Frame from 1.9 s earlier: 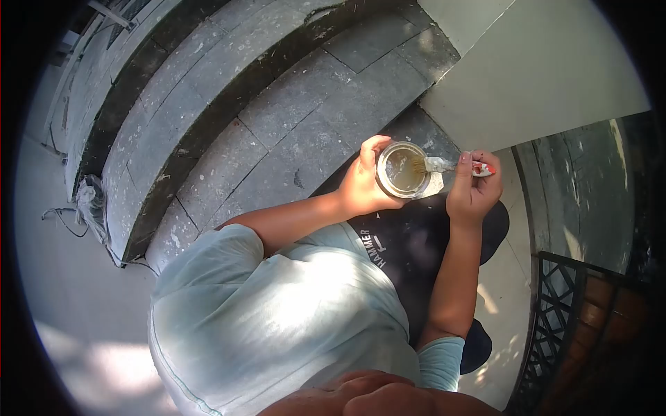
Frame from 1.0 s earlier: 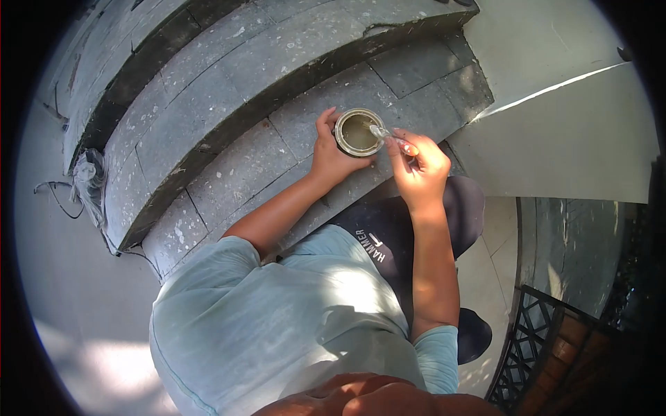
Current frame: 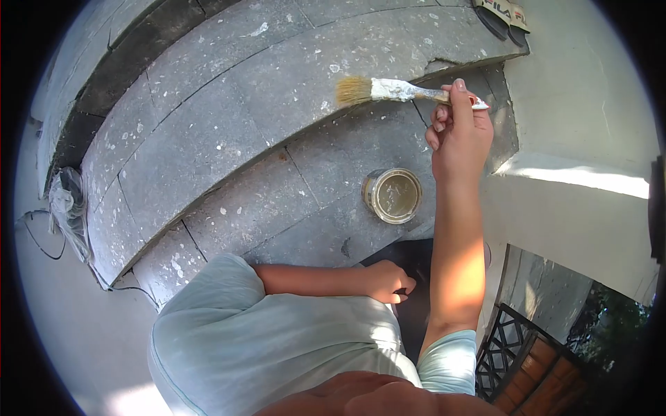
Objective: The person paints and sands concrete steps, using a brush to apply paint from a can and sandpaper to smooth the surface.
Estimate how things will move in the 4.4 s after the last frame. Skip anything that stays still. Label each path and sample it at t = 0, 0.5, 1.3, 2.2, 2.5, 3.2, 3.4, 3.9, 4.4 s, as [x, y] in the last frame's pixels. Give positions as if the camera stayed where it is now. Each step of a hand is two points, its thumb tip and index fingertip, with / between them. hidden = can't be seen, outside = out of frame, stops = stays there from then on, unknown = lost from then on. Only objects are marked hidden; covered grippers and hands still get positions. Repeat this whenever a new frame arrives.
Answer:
paintbrush with red and white handle: [412, 93] [370, 74] [371, 91] [419, 82] [377, 111] [408, 104] [437, 102] [432, 108] [444, 81]
right hand: [458, 81]/[444, 90] [374, 74]/[384, 69] [392, 64]/[392, 73] [421, 84]/[424, 88] [412, 106]/[405, 110] [433, 107]/[429, 109] [444, 111]/[446, 111] [434, 118]/[441, 115] [456, 85]/[455, 84]

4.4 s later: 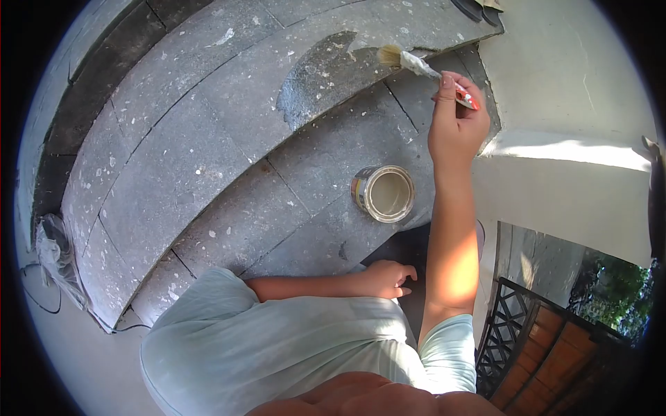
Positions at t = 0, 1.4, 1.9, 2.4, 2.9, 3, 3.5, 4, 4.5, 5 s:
paintbrush with red and white handle: [430, 73] [383, 82] [369, 81] [324, 79] [319, 72] [338, 56] [327, 60] [327, 55] [350, 72] [358, 78]
right hand: [443, 76]/[441, 74] [379, 102]/[392, 82] [364, 108]/[372, 84] [325, 102]/[330, 78] [332, 76]/[333, 69] [348, 63]/[350, 55] [341, 56]/[340, 59] [336, 49]/[337, 53] [361, 70]/[368, 76] [372, 70]/[375, 76]

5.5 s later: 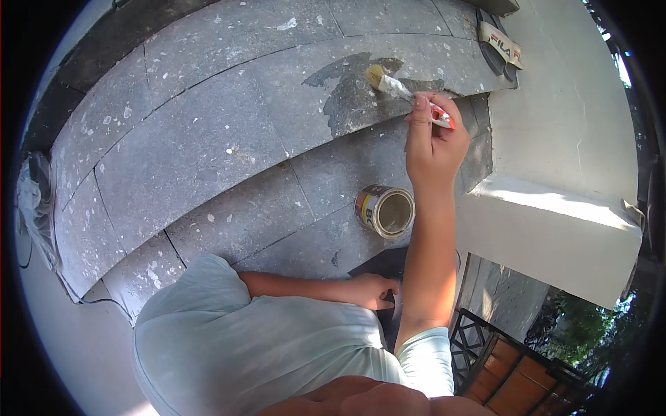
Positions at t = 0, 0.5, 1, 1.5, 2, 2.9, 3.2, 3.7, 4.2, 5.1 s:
paintbrush with red and white handle: [410, 97] [409, 92] [412, 84] [404, 93] [408, 98] [413, 88] [414, 83] [413, 82] [412, 86] [403, 95]
right hand: [421, 99]/[416, 106] [432, 91]/[422, 101] [430, 76]/[423, 87] [411, 82]/[408, 95] [429, 83]/[416, 94] [436, 73]/[425, 87] [434, 73]/[425, 84] [438, 69]/[426, 83] [433, 70]/[423, 85] [418, 69]/[414, 90]

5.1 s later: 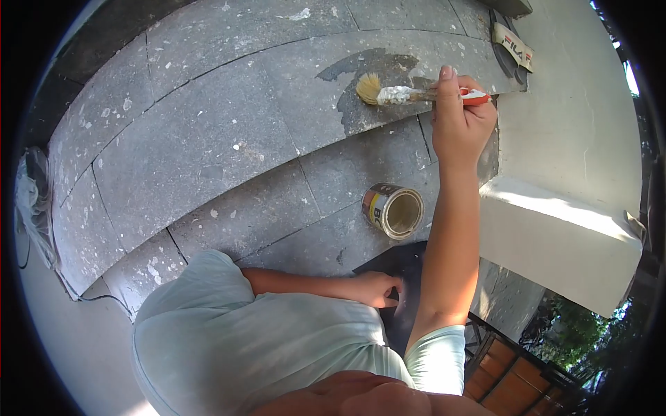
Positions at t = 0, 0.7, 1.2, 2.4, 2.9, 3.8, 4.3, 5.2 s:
paintbrush with red and white handle: [421, 96] [412, 59] [406, 49] [417, 60] [411, 59] [405, 52] [398, 48] [466, 99]
right hand: [439, 70]/[433, 91] [428, 39]/[425, 60] [420, 27]/[419, 50] [432, 46]/[430, 66] [418, 35]/[428, 65] [406, 23]/[419, 50] [405, 21]/[412, 50] [491, 115]/[480, 110]

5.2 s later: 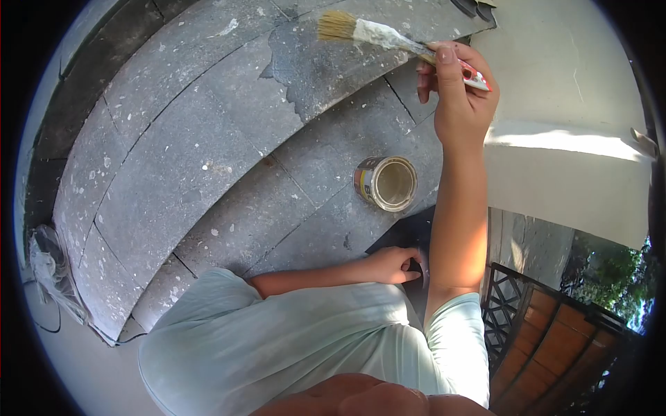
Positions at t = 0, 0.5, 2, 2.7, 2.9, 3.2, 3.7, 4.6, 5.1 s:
paintbrush with red and white handle: [404, 45] [454, 191] [421, 196] [430, 194] [437, 193] [446, 204] [459, 200] [439, 148] [431, 154]
right hand: [436, 51]/[425, 51] [472, 203]/[462, 199] [427, 197]/[430, 197] [451, 191]/[440, 194] [460, 190]/[449, 193] [452, 209]/[455, 208] [477, 211]/[472, 207] [443, 156]/[445, 152] [440, 160]/[439, 159]

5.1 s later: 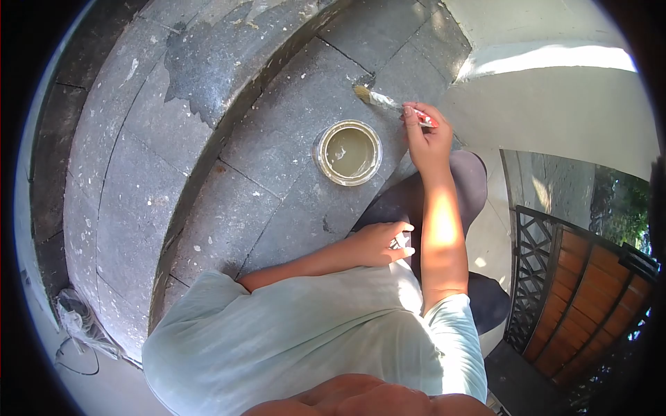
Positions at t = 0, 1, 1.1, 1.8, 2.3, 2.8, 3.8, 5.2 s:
paintbrush with red and white handle: [393, 105] [397, 99] [396, 100] [329, 60] [329, 77] [330, 74] [322, 74] [501, 160]
left hand: [410, 254]/[411, 229] [410, 254]/[412, 230] [410, 254]/[412, 230] [410, 254]/[411, 230] [410, 253]/[411, 233] [409, 254]/[412, 232] [409, 254]/[412, 232] [423, 252]/[425, 244]
right hand: [405, 110]/[405, 108] [408, 94]/[411, 101] [407, 93]/[411, 100] [332, 59]/[339, 56] [334, 74]/[339, 69] [337, 67]/[343, 67] [328, 75]/[329, 71] [512, 175]/[506, 168]

